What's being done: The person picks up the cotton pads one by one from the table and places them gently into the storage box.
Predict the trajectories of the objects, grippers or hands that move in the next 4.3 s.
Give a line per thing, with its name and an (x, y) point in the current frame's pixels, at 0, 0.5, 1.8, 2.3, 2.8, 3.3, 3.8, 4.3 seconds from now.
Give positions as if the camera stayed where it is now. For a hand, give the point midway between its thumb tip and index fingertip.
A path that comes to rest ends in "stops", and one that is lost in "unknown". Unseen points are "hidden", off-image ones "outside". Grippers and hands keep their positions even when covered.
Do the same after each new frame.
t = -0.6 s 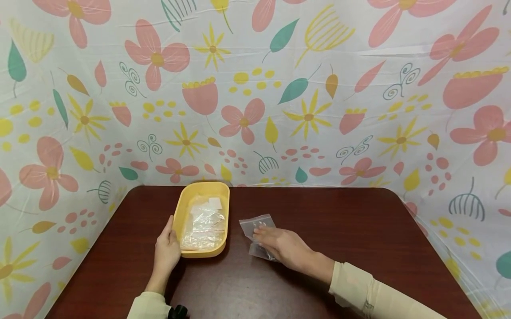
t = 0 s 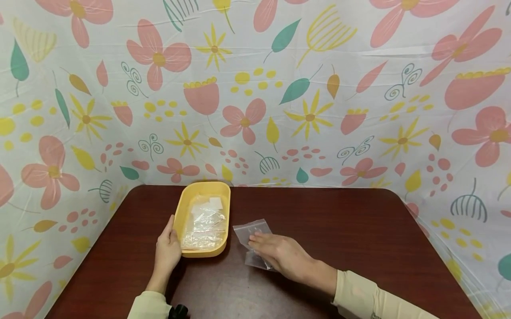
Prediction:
small clear plastic cotton pad packet: (254, 242) (240, 230) (211, 192) (208, 191) (206, 196) (207, 207) (207, 211) hidden
right hand: (261, 249) (246, 236) (216, 200) (212, 195) (207, 198) (217, 212) (217, 216) unknown

